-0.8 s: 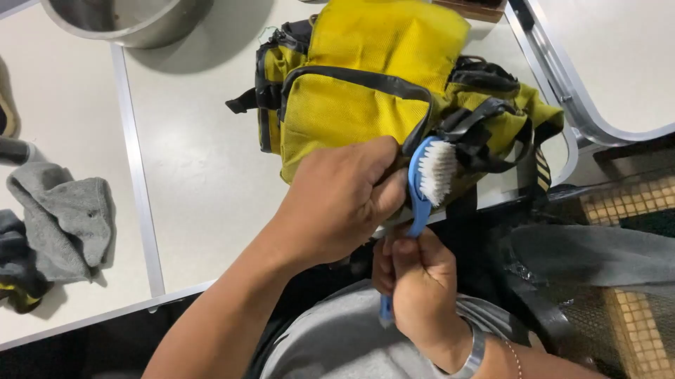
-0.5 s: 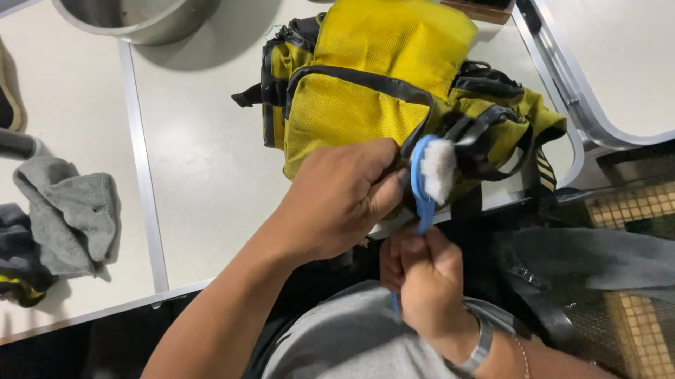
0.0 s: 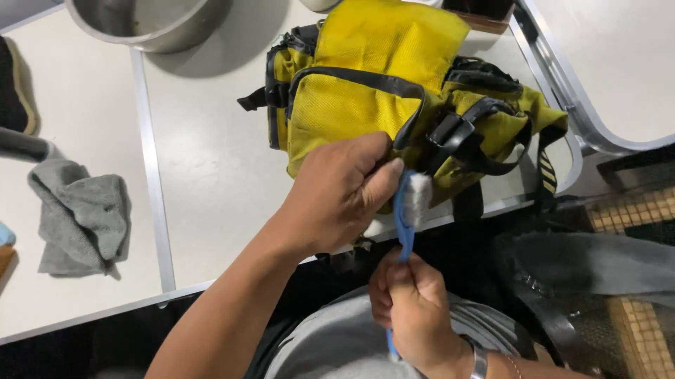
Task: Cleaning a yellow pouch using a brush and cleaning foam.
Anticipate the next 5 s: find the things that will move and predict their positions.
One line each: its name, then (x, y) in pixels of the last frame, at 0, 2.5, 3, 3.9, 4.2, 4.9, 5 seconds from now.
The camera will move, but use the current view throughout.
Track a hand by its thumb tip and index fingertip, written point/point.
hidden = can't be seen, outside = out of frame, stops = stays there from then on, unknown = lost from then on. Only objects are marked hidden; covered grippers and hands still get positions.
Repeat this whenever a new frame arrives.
yellow pouch with black straps: (403, 100) (286, 44) (307, 64) (354, 101) (347, 95) (342, 101) (339, 89)
blue double-sided brush with white bristles: (406, 232) hidden (400, 202) (400, 206) (394, 207) (378, 169) (373, 201)
left hand: (399, 166)/(368, 178) (248, 139)/(266, 171) (288, 160)/(289, 194) (368, 173)/(352, 195) (357, 162)/(342, 186) (348, 173)/(334, 194) (340, 165)/(328, 190)

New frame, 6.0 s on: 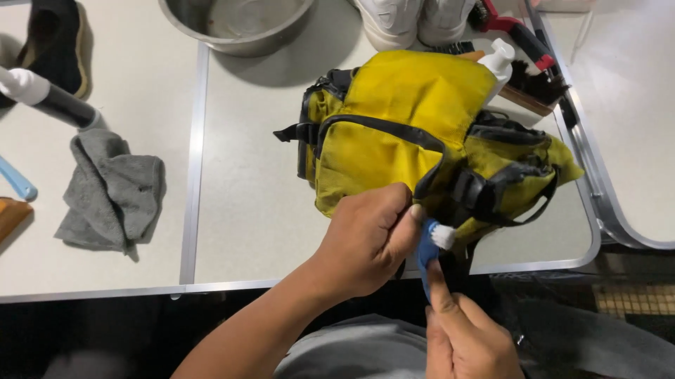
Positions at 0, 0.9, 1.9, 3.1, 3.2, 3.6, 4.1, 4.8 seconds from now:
blue double-sided brush with white bristles: (428, 256) (436, 222) (420, 236) (432, 183) (415, 209) (408, 232) (425, 200) (424, 206)
left hand: (419, 210)/(396, 226) (409, 204)/(390, 218) (405, 194)/(387, 213) (405, 200)/(382, 214) (402, 196)/(383, 212) (401, 194)/(381, 212) (403, 200)/(381, 214) (405, 200)/(385, 214)
right hand: (435, 303)/(433, 253) (437, 271)/(442, 228) (426, 278)/(424, 235) (427, 237)/(436, 197) (419, 262)/(422, 221) (413, 274)/(416, 233) (422, 255)/(430, 215) (429, 257)/(432, 210)

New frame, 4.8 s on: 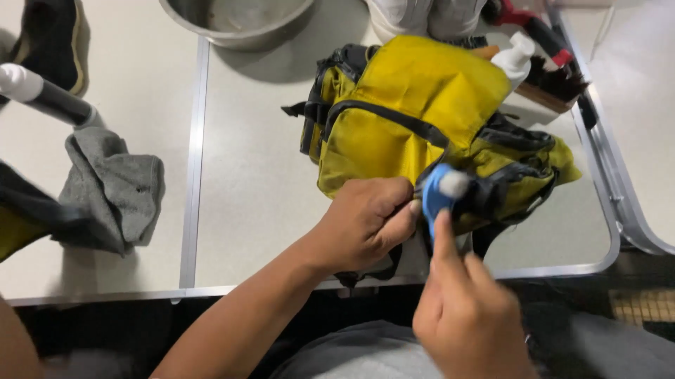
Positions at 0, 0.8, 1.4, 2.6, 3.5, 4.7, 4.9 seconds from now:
yellow pouch with black straps: (430, 134) (417, 135) (424, 133) (416, 134) (412, 130) (407, 131) (398, 131)
blue double-sided brush with white bristles: (436, 208) (432, 196) (425, 306) (427, 216) (426, 210) (616, 172) (498, 184)
left hand: (416, 204)/(394, 217) (416, 203)/(393, 216) (409, 194)/(385, 211) (414, 200)/(390, 211) (414, 202)/(389, 210) (415, 178)/(393, 194) (413, 176)/(393, 196)
right hand: (440, 262)/(444, 213) (433, 256)/(439, 210) (445, 344)/(430, 293) (419, 271)/(433, 223) (417, 267)/(427, 213) (630, 231)/(612, 185) (508, 171)/(526, 183)

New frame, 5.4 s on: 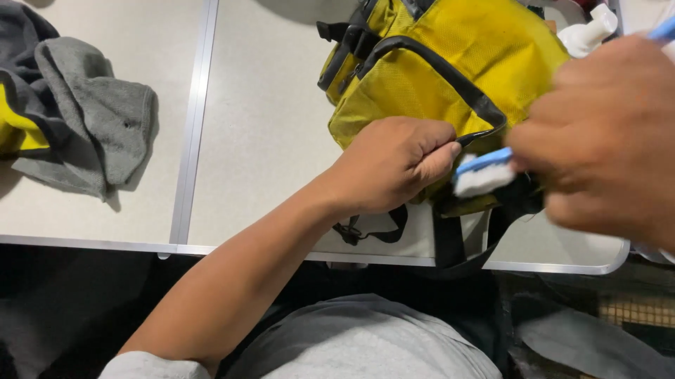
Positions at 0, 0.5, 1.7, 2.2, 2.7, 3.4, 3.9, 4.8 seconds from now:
blue double-sided brush with white bristles: (506, 161) (541, 136) (476, 180) (477, 185) (473, 182) (467, 177) (456, 185) (471, 179)
left hand: (456, 150)/(429, 166) (451, 152)/(426, 168) (446, 153)/(422, 169) (449, 155)/(422, 169) (448, 143)/(424, 166) (452, 146)/(425, 166) (451, 147)/(420, 167) (448, 147)/(415, 169)
right hand: (546, 149)/(550, 158) (558, 136)/(584, 148) (525, 175)/(536, 184) (528, 177)/(538, 189) unknown

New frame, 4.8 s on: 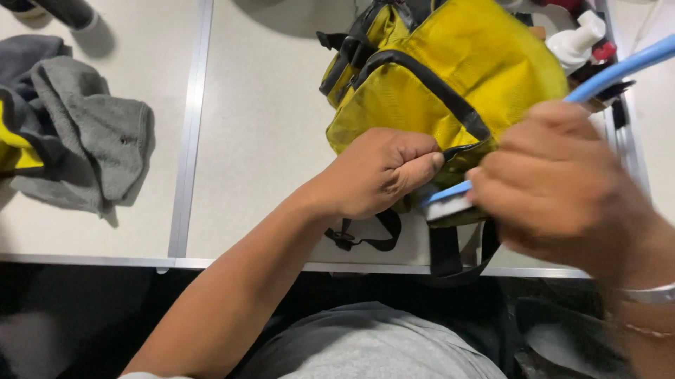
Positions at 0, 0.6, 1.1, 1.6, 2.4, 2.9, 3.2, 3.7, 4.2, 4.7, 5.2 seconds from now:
yellow pouch with black straps: (448, 105) (445, 107) (441, 106) (456, 108) (452, 116) (440, 116) (440, 118) (441, 119) (448, 111) (467, 106) (468, 106)
blue double-sided brush with white bristles: (464, 189) (498, 169) (492, 170) (649, 151) (568, 202) (529, 212) (538, 178) (537, 183) (539, 190) outside (639, 159)
left hand: (441, 159)/(410, 181) (442, 157)/(412, 179) (434, 158)/(407, 181) (446, 169)/(436, 173) (470, 143)/(449, 166) (462, 154)/(455, 166) (463, 148)/(452, 164) (464, 149)/(448, 167) (465, 146)/(452, 162) (469, 149)/(450, 167) (467, 148)/(458, 161)
right hand: (483, 173)/(491, 191) (510, 155)/(517, 172) (511, 152)/(516, 174) (652, 196)/(639, 206) (564, 208)/(586, 187) (496, 183)/(529, 153) (485, 183)/(541, 163) (484, 175)/(541, 167) (490, 193)/(544, 174) outside (616, 120)/(642, 93)

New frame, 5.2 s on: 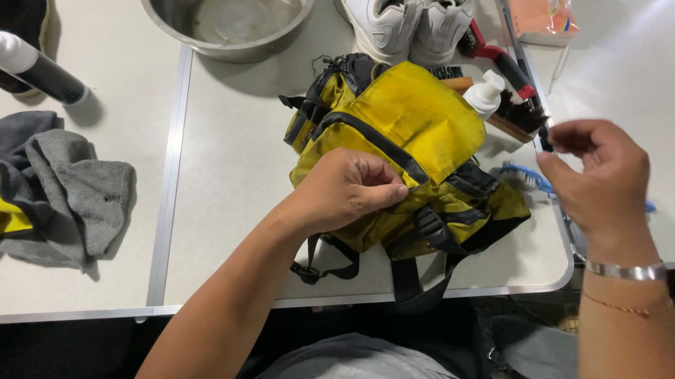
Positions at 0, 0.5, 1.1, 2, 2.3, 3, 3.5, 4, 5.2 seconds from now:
yellow pouch with black straps: (404, 156) (396, 158) (388, 155) (384, 156) (386, 156) (393, 160) (390, 156) (385, 156) (382, 153)
blue double-sided brush with white bristles: (548, 186) (548, 186) (548, 186) (548, 186) (548, 186) (548, 186) (548, 186) (538, 224) (439, 225)
white foam pump bottle: (482, 100) (470, 94) (470, 271) (410, 252) (425, 279) (596, 138) (504, 120) stops
right hand: (537, 156)/(552, 133) (446, 105)/(457, 81) (437, 269)/(522, 226) (392, 255)/(426, 216) (410, 279)/(471, 211) (572, 141)/(639, 99) (549, 171)/(578, 138) (514, 243)/(500, 236) (443, 213)/(489, 245)

